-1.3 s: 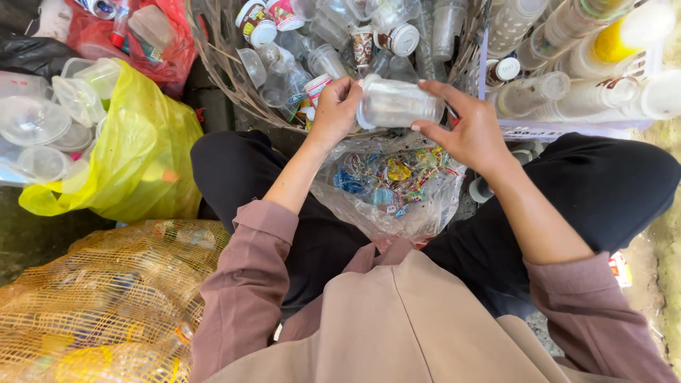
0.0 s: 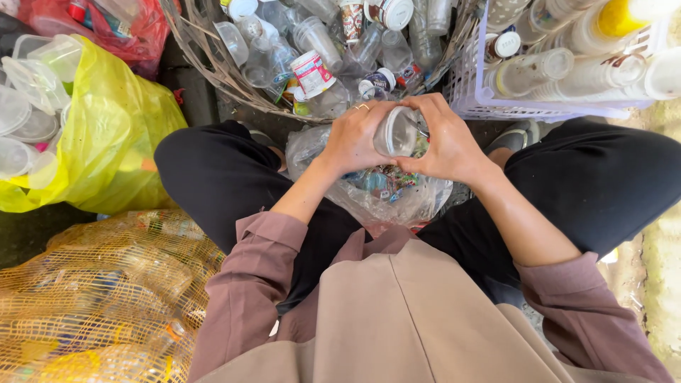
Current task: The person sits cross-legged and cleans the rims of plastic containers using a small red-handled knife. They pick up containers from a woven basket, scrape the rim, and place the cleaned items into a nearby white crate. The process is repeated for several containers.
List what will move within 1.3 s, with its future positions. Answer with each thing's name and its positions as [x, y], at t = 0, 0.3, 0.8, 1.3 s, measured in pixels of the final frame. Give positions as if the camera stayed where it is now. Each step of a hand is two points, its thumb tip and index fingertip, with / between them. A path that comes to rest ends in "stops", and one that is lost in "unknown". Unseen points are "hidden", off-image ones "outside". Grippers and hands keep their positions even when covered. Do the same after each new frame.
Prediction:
clear plastic cup: [396, 132] [396, 130] [394, 123] [389, 118]
small red-handled knife: hidden hidden [438, 133] [444, 115]
left hand: [406, 163]/[397, 106] [391, 143]/[395, 104] [377, 133]/[379, 104] [377, 140]/[371, 105]
right hand: [398, 160]/[404, 100] [406, 156]/[409, 99] [417, 151]/[419, 93] [422, 115]/[422, 86]

